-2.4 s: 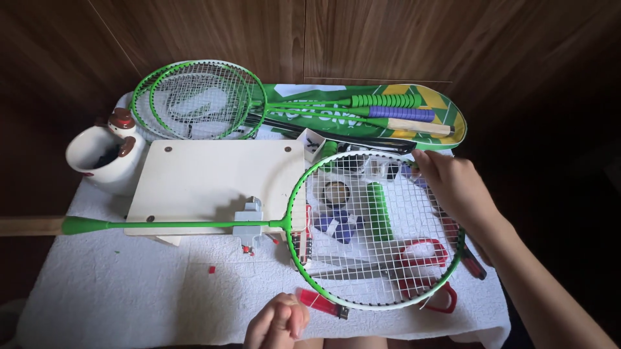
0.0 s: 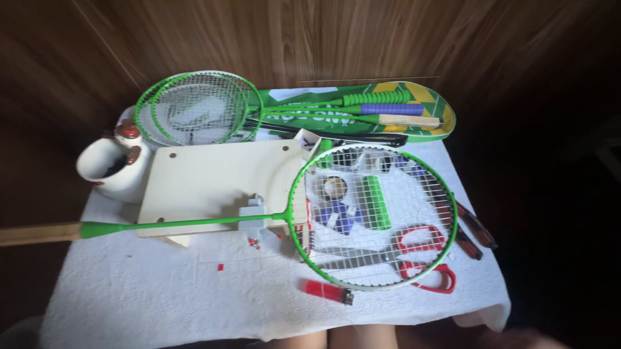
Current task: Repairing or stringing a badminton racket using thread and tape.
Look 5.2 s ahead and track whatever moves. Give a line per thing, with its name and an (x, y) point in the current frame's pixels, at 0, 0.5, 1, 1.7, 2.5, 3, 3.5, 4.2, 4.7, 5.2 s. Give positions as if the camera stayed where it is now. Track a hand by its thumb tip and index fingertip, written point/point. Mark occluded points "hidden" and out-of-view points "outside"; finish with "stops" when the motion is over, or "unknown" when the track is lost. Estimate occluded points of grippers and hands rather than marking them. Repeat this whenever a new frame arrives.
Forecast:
white racket string: hidden (348, 298) (313, 306) (310, 305) (321, 297) (322, 304) (321, 298) (320, 303) (322, 298) (327, 305)

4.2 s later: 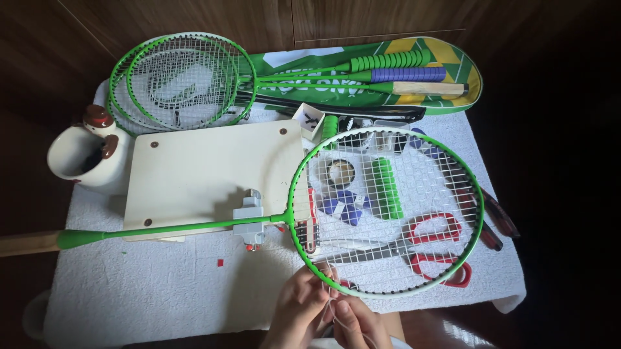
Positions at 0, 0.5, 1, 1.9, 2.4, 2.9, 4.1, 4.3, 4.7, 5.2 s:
white racket string: (332, 308) (333, 302) (340, 315) (338, 324) (326, 301) (328, 292) (329, 297) (314, 294) (315, 304) (313, 313)
left hand: (323, 291)/(332, 280) (324, 280)/(336, 275) (324, 275)/(332, 269) (323, 283)/(337, 268) (325, 277)/(326, 259) (321, 275)/(329, 262) (299, 274)/(298, 262) (306, 278)/(321, 262) (296, 288)/(320, 263) (292, 287)/(319, 262)
right hand: (345, 307)/(331, 311) (336, 309)/(323, 321) outside (345, 291)/(317, 275) (331, 263)/(321, 247) (338, 268)/(333, 255) (349, 285)/(351, 275) (344, 284)/(346, 274) (340, 288)/(340, 274) (332, 290)/(336, 276)

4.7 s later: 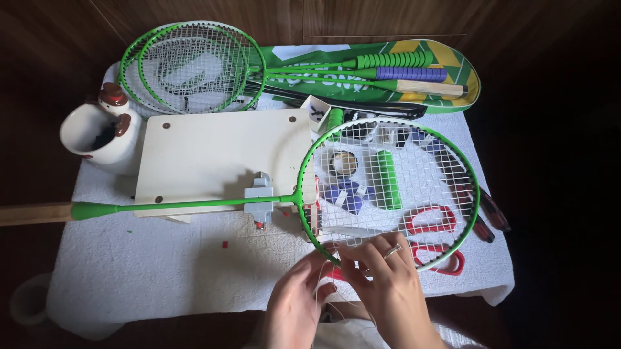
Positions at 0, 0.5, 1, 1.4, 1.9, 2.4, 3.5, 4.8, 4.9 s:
white racket string: (320, 281) (318, 290) (317, 290) (320, 292) (326, 287) (327, 281) (323, 250) (327, 281) (325, 281)
left hand: (301, 267)/(324, 246) (298, 266)/(323, 245) (299, 275)/(322, 248) (304, 271)/(324, 246) (292, 266)/(325, 244) (292, 265)/(325, 242) (321, 214)/(315, 206) (304, 259)/(322, 237) (304, 257)/(322, 238)
right hand: (345, 265)/(345, 250) (337, 267)/(341, 254) (331, 261)/(347, 256) (332, 264)/(344, 261) (338, 243)/(326, 228) (336, 227)/(328, 219) (331, 233)/(328, 210) (331, 251)/(335, 233) (336, 254)/(336, 233)

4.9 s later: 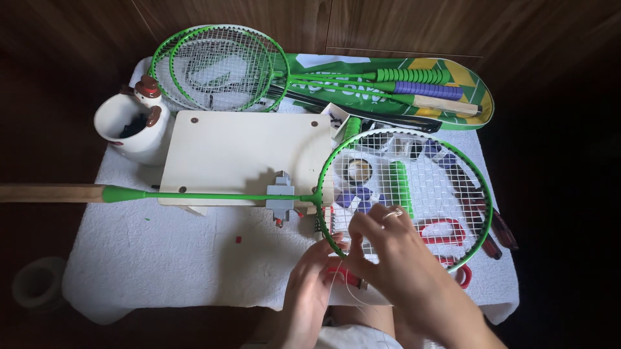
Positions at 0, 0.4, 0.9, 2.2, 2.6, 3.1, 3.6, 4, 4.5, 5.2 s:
white racket string: (340, 279) (342, 279) (342, 279) (343, 280) (344, 280) (342, 268) (342, 262) (344, 254) (349, 247) (350, 245)
left hand: (319, 255)/(337, 238) (318, 254)/(339, 235) (318, 251)/(337, 229) (308, 249)/(337, 226) (310, 249)/(337, 223) (309, 245)/(335, 230) (311, 244)/(333, 220) (309, 244)/(334, 224) (309, 242)/(338, 224) (342, 256)/(341, 223)
right hand: (352, 254)/(355, 233) (353, 251)/(355, 230) (352, 248)/(356, 232) (352, 248)/(336, 226) (354, 258)/(335, 225) (350, 221)/(336, 209) (355, 216)/(333, 204) (342, 223)/(342, 205) (349, 219)/(342, 205) (358, 226)/(349, 205)

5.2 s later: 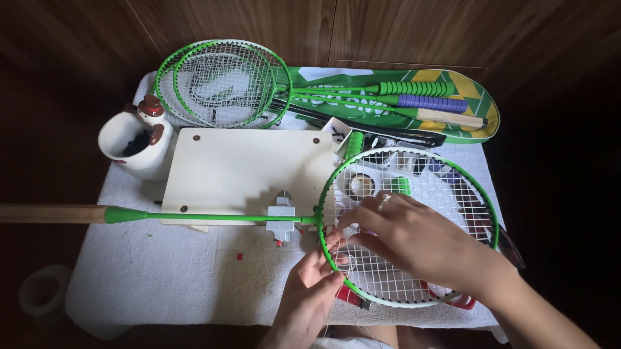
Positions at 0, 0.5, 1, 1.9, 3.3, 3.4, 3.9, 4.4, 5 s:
white racket string: (346, 264) (343, 269) (337, 269) (331, 297) (334, 258) (337, 251) (342, 233) (341, 218) (328, 231)
left hand: (339, 274)/(339, 238) (334, 266)/(338, 235) (314, 261)/(332, 235) (313, 249)/(323, 231) (322, 247)/(333, 233) (327, 249)/(334, 232) (333, 256)/(318, 238) (335, 217)/(332, 209) (316, 258)/(309, 249)
right hand: (353, 247)/(345, 224) (352, 282)/(341, 257) (360, 292)/(345, 273) (348, 282)/(347, 268) (346, 228)/(335, 204) (350, 220)/(340, 189) (360, 188)/(357, 165) (352, 205)/(347, 186) (350, 236)/(348, 228)

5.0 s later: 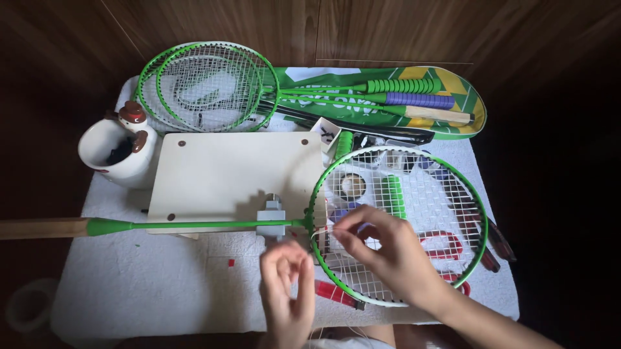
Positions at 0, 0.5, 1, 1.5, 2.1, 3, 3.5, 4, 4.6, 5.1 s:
white racket string: (320, 235) (331, 255) (330, 253) (326, 245) (327, 251) (330, 255) (325, 251) (326, 250) (327, 231) (326, 225)
left hand: (309, 262)/(302, 253) (311, 263)/(324, 242) (286, 258)/(326, 242) (291, 255)/(325, 236) (293, 245)/(329, 225) (291, 244)/(321, 226) (297, 245)/(320, 225) (297, 243)/(330, 221) (293, 235)/(327, 215) (295, 231)/(335, 218)
right hand: (343, 239)/(341, 231) (342, 256)/(342, 242) (336, 249)/(346, 239) (332, 250)/(343, 236) (339, 230)/(318, 220) (325, 218)/(328, 198) (337, 238)/(322, 220) (356, 242)/(329, 213) (341, 217)/(327, 195) (331, 212)/(328, 204)

